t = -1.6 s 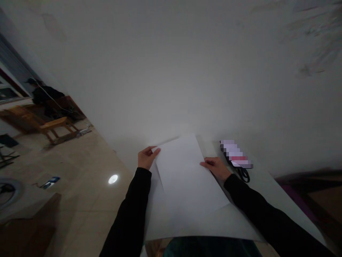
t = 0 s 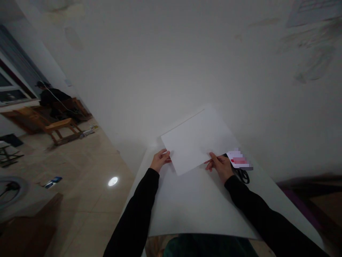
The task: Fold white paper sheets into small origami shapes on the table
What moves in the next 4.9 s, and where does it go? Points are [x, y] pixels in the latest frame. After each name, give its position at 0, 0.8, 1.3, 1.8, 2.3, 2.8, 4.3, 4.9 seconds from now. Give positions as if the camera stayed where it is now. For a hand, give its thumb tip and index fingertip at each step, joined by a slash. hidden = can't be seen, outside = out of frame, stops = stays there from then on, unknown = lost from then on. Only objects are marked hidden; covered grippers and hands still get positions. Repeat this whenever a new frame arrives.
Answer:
white paper sheet: [197, 141] [191, 143] [188, 142] [189, 147] [194, 155] [196, 151] [198, 154] [198, 154]
left hand: [170, 153]/[171, 151] [168, 151]/[168, 151] [175, 153]/[177, 149] [187, 156]/[189, 154] [183, 156]/[183, 159] [186, 146]/[182, 139] [192, 153]/[189, 147] [190, 153]/[190, 152]

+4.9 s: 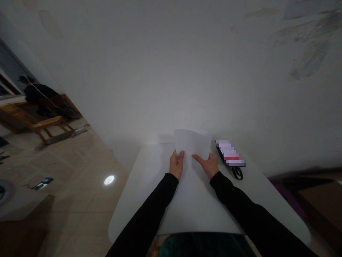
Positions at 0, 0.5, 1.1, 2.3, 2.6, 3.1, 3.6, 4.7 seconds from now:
white paper sheet: [192, 153] [191, 152] [192, 152] [192, 153] [192, 153] [189, 151] [190, 152] [184, 147]
left hand: [184, 152]/[185, 151] [179, 151]/[180, 156] [178, 149]/[177, 152] [180, 149]/[178, 154] [179, 149]/[177, 153] [176, 148]/[174, 152] [176, 148]/[174, 153] [172, 147]/[171, 152]
right hand: [194, 156]/[195, 153] [190, 158]/[191, 155] [199, 151]/[198, 150] [214, 141]/[215, 140] [214, 142]/[212, 142] [198, 151]/[195, 153] [198, 151]/[196, 154] [195, 156]/[194, 156]

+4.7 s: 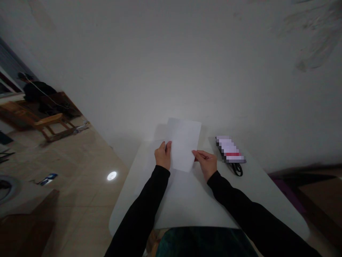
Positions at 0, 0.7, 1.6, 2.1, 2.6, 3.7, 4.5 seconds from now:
white paper sheet: [183, 143] [181, 143] [175, 142] [175, 141] [185, 139] [185, 145] [189, 152]
left hand: [170, 143]/[169, 148] [167, 142]/[167, 146] [163, 141]/[163, 147] [164, 141]/[164, 147] [174, 144]/[174, 146] [174, 149]/[175, 143] [186, 156]/[188, 156]
right hand: [193, 152]/[193, 153] [187, 157]/[187, 164] [185, 160]/[189, 172] [185, 162]/[191, 173] [203, 147]/[199, 150] [199, 149]/[195, 148] [191, 155]/[190, 154]

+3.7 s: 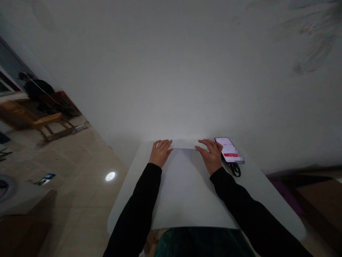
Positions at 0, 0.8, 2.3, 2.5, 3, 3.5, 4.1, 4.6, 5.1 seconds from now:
white paper sheet: [184, 146] [188, 153] [187, 152] [188, 153] [187, 153] [184, 149] [187, 150] [188, 152] [184, 150]
left hand: [174, 150]/[175, 144] [186, 156]/[187, 156] [183, 154]/[185, 152] [186, 155]/[187, 153] [181, 152]/[182, 152] [167, 148]/[170, 147] [179, 152]/[181, 150] [184, 154]/[187, 153] [166, 148]/[168, 147]
right hand: [199, 150]/[194, 149] [190, 155]/[189, 155] [192, 154]/[190, 153] [191, 155]/[189, 154] [194, 153]/[190, 154] [196, 151]/[193, 152] [196, 150]/[195, 150] [191, 154]/[189, 154] [196, 150]/[194, 152]

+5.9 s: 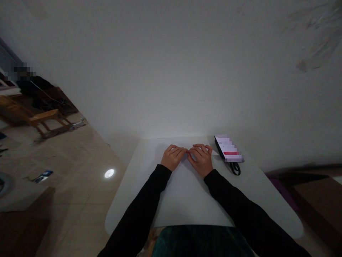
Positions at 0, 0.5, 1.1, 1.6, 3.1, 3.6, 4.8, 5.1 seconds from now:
white paper sheet: [187, 150] [185, 146] [182, 146] [184, 150] [184, 143] [183, 144] [181, 145] [186, 138]
left hand: [183, 154]/[188, 151] [174, 148]/[178, 146] [171, 149]/[176, 146] [180, 152]/[183, 151] [169, 145]/[169, 143] [170, 148]/[171, 142] [169, 145]/[168, 143] [165, 145]/[165, 143]
right hand: [189, 153]/[188, 153] [196, 148]/[195, 150] [192, 151]/[189, 147] [189, 153]/[188, 152] [201, 144]/[202, 143] [200, 144]/[200, 143] [196, 147]/[191, 143] [204, 142]/[200, 140]

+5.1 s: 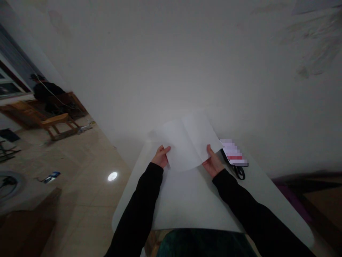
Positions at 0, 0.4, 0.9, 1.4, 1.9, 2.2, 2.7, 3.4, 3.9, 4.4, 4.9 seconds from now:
white paper sheet: [190, 141] [186, 146] [183, 148] [193, 140] [192, 154] [191, 153] [186, 147] [182, 146] [189, 152] [189, 154] [190, 155]
left hand: [170, 148]/[169, 146] [172, 147]/[171, 148] [173, 145]/[173, 141] [173, 145]/[163, 136] [187, 157]/[191, 155] [189, 159]/[191, 153] [175, 151]/[177, 147] [164, 147]/[166, 143] [181, 155]/[185, 152] [186, 157]/[188, 155] [183, 154]/[186, 155]
right hand: [208, 145]/[204, 143] [197, 151]/[192, 153] [198, 150]/[191, 152] [209, 147]/[207, 144] [197, 155]/[194, 154] [196, 156]/[192, 156] [199, 153]/[197, 152] [200, 152]/[197, 151] [198, 154]/[195, 153] [192, 157]/[189, 156] [196, 155]/[195, 156]

